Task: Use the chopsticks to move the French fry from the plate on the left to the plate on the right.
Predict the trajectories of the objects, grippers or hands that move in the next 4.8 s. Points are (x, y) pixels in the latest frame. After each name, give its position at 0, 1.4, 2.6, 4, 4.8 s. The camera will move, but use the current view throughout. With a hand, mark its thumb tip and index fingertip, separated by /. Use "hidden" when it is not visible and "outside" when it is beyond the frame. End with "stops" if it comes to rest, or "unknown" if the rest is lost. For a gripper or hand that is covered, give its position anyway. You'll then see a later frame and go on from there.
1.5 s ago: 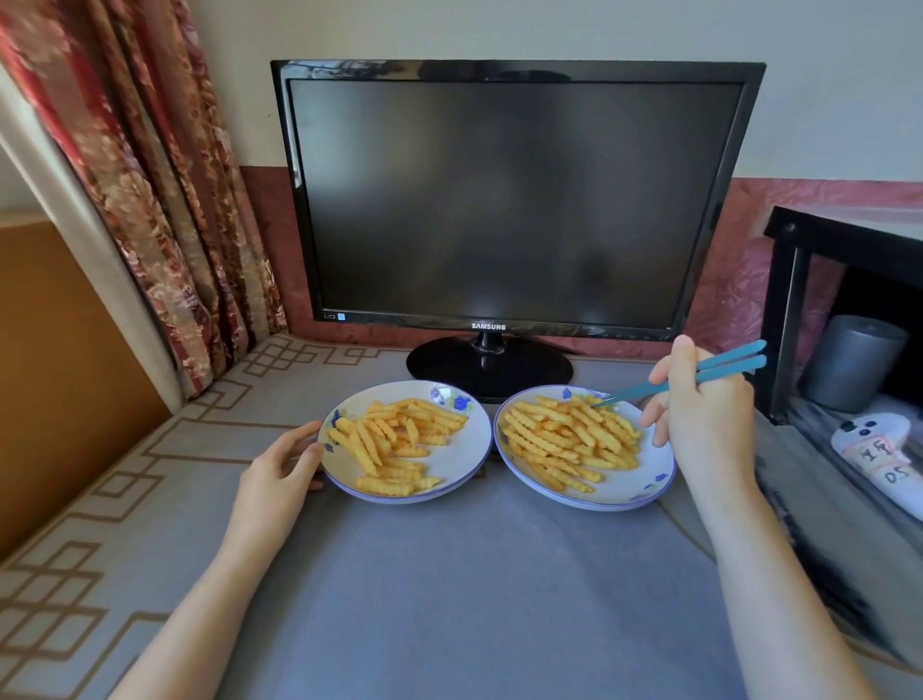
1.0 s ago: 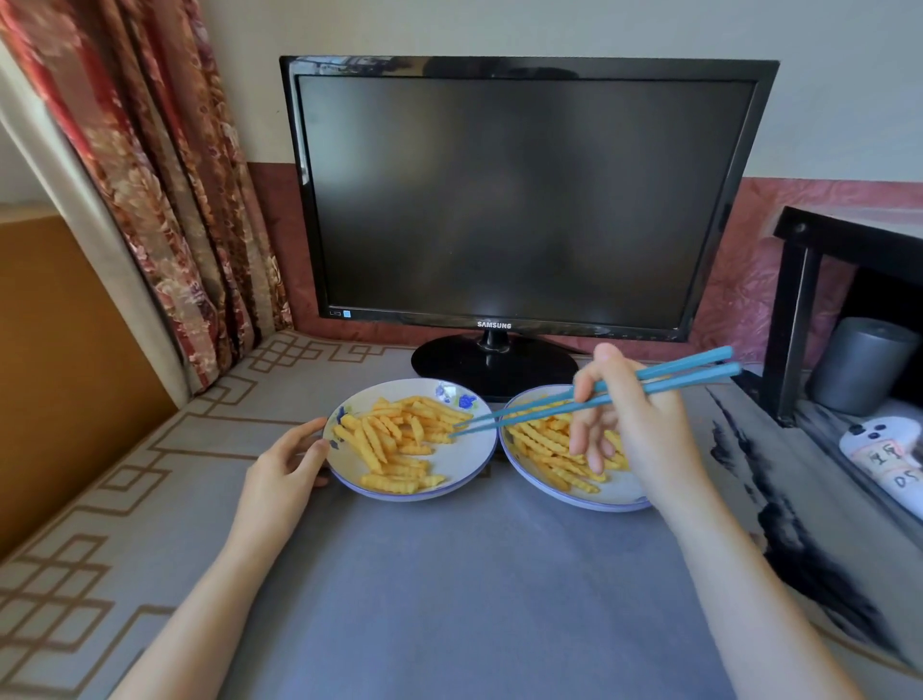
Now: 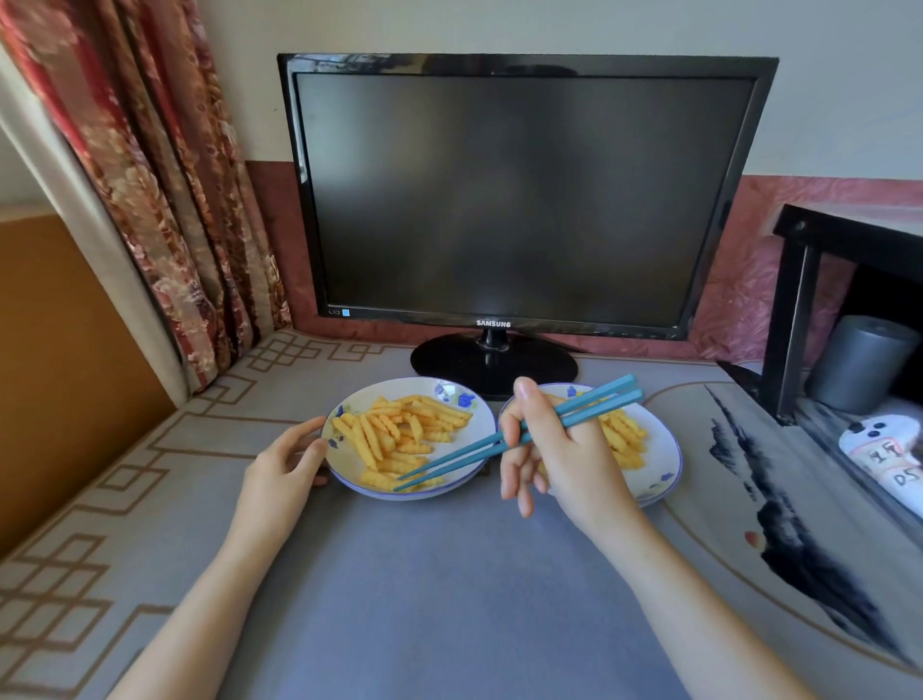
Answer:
blue chopsticks: (522, 434) (797, 397) (536, 420) (808, 409) (440, 408)
crinkle-cut French fry: (387, 482) (623, 405) hidden hidden hidden
crinkle-cut French fry: hidden (407, 477) (407, 478) (623, 416) hidden
right hand: (521, 382)/(515, 447) (805, 347)/(758, 400) (534, 372)/(528, 426) (815, 361)/(773, 411) (429, 364)/(427, 421)

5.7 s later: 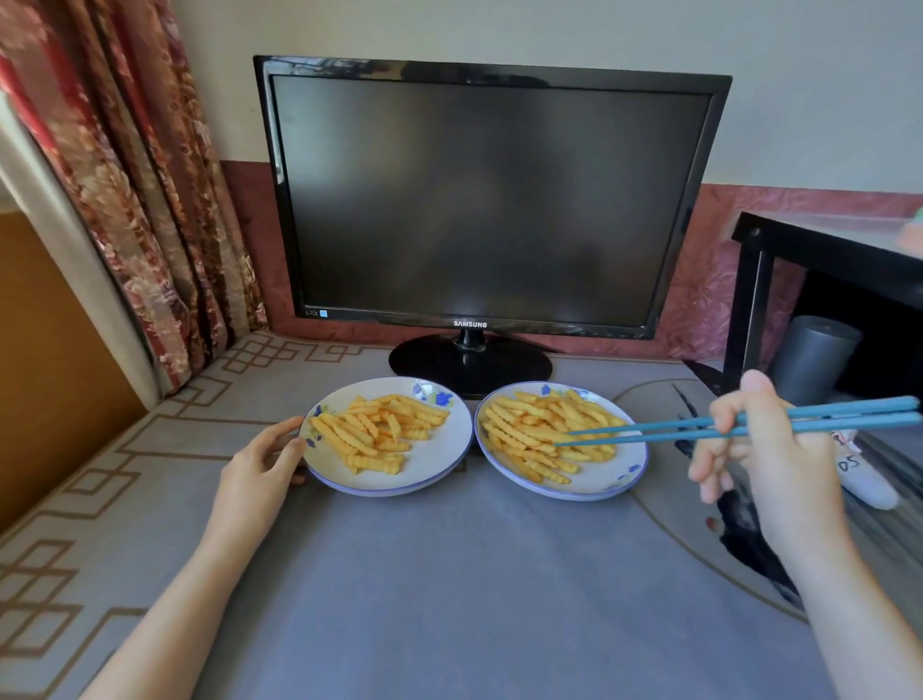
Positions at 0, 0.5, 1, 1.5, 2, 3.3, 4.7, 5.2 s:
blue chopsticks: (741, 426) (735, 424) (521, 399) (484, 413) (712, 406) (450, 411) (744, 442) (580, 398)
crinkle-cut French fry: (560, 439) (578, 473) stops
crinkle-cut French fry: (374, 465) (374, 465) (374, 465) (380, 468) (546, 422) hidden hidden hidden
crinkle-cut French fry: hidden hidden hidden hidden (347, 437) (349, 437) (569, 435) hidden
right hand: (748, 372)/(725, 430) (736, 381)/(716, 426) (523, 353)/(512, 402) (488, 363)/(480, 418) (722, 358)/(699, 409) (443, 369)/(436, 423) (755, 398)/(726, 446) (582, 354)/(564, 406)

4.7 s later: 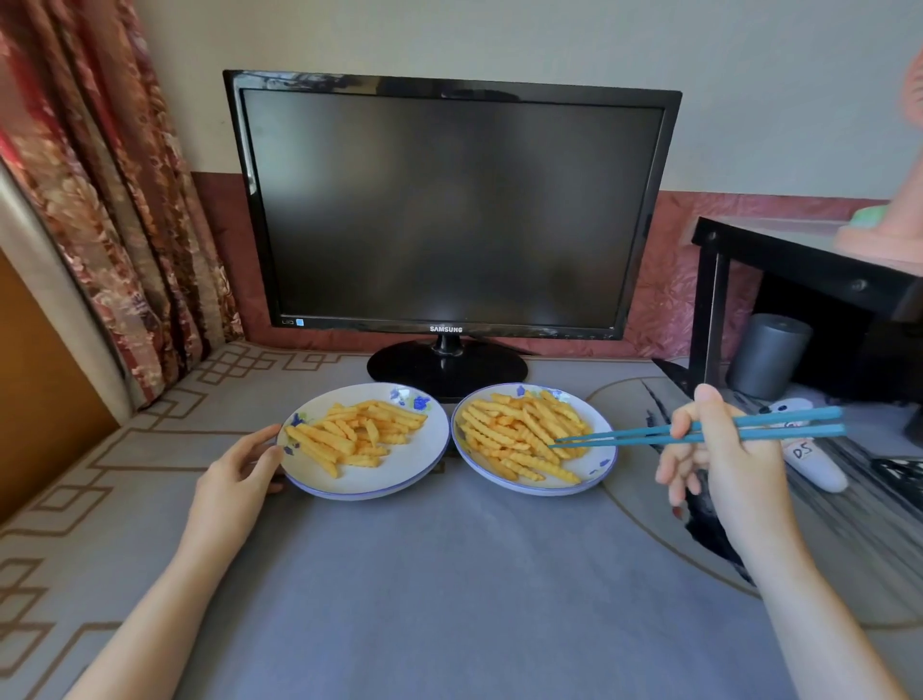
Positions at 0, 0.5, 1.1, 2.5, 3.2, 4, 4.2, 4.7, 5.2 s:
blue chopsticks: (699, 432) (546, 395) (407, 415) (705, 433) (576, 391) (418, 411) (414, 420) (485, 388) (669, 410)
crinkle-cut French fry: (313, 443) (313, 443) (312, 445) (549, 439) hidden hidden hidden hidden hidden
crinkle-cut French fry: hidden hidden hidden (323, 438) (323, 438) (325, 435) (327, 437) (363, 403) (517, 401)
right hand: (707, 390)/(683, 436) (547, 353)/(531, 403) (404, 374)/(396, 422) (716, 388)/(691, 436) (583, 350)/(564, 398) (416, 375)/(409, 421) (409, 382)/(400, 430) (498, 344)/(476, 395) (683, 371)/(656, 413)

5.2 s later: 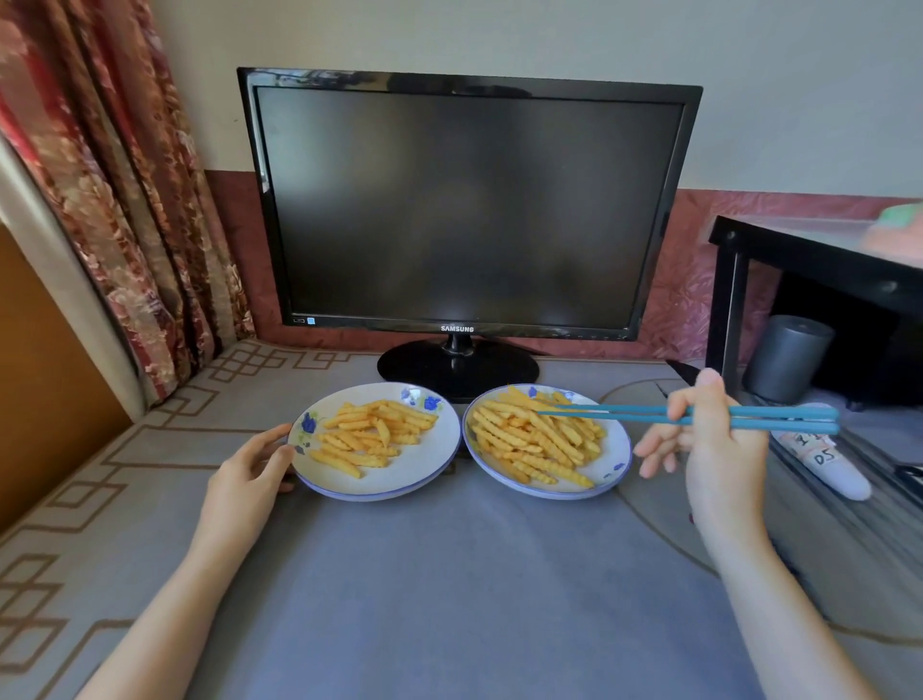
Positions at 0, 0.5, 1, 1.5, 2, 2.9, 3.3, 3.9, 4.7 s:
blue chopsticks: (689, 414) (694, 410) (498, 393) (469, 406) (551, 391) (705, 407) (573, 392) (460, 419) (727, 416)
crinkle-cut French fry: (382, 430) (382, 430) (382, 430) (383, 430) (421, 422) (552, 427) hidden hidden hidden
crinkle-cut French fry: hidden hidden hidden hidden hidden (359, 458) (359, 458) (359, 460) (560, 408)
right hand: (704, 374)/(676, 418) (704, 372)/(676, 412) (494, 353)/(483, 401) (470, 362)/(455, 416) (560, 344)/(540, 399) (715, 366)/(685, 410) (582, 349)/(560, 395) (460, 372)/(450, 423) (741, 371)/(708, 418)

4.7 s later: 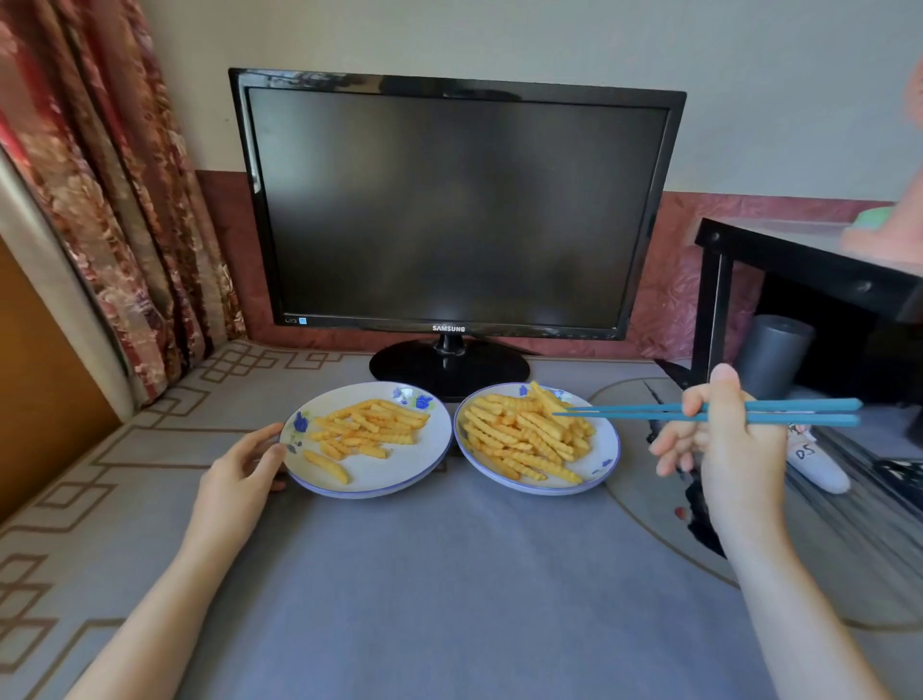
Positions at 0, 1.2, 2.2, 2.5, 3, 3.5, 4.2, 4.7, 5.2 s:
blue chopsticks: (710, 411) (508, 402) (674, 402) (738, 432) (731, 422) (479, 413) (485, 418) (725, 425) (722, 422)
crinkle-cut French fry: (549, 406) hidden (579, 438) stops
crinkle-cut French fry: (395, 439) (398, 437) (536, 402) (593, 423) (588, 436) hidden hidden hidden hidden
crinkle-cut French fry: (326, 466) (326, 466) (326, 466) (326, 466) (326, 466) (326, 466) (361, 447) (565, 410) (589, 433)
right hand: (723, 368)/(691, 413) (507, 361)/(496, 409) (683, 363)/(659, 405) (750, 389)/(715, 435) (736, 382)/(700, 425) (482, 371)/(471, 419) (496, 370)/(480, 427) (746, 385)/(705, 427) (733, 384)/(698, 424)

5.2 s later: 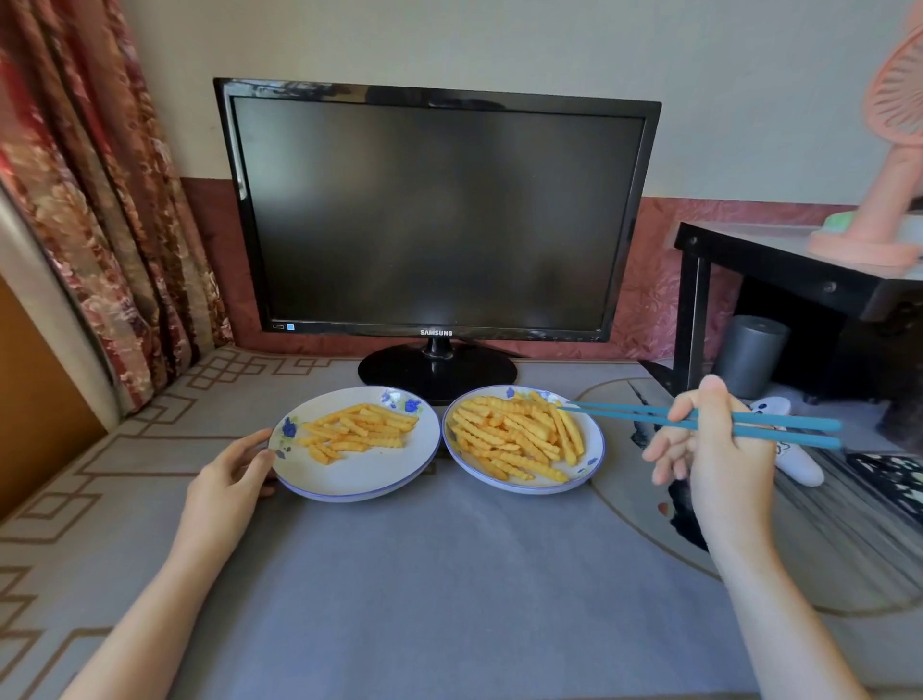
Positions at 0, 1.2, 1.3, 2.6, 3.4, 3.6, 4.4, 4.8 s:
blue chopsticks: (698, 419) (478, 405) (493, 405) (659, 410) (455, 428) (483, 422) (697, 431) (596, 395)
crinkle-cut French fry: (381, 443) (385, 452) (388, 450) (505, 405) hidden hidden hidden hidden
crinkle-cut French fry: (349, 447) (349, 447) (349, 447) (349, 447) (360, 460) (377, 452) (542, 427) hidden
right hand: (708, 381)/(676, 421) (485, 357)/(475, 409) (498, 356)/(489, 409) (669, 369)/(641, 413) (454, 385)/(445, 438) (488, 374)/(476, 431) (708, 389)/(678, 435) (602, 354)/(578, 400)

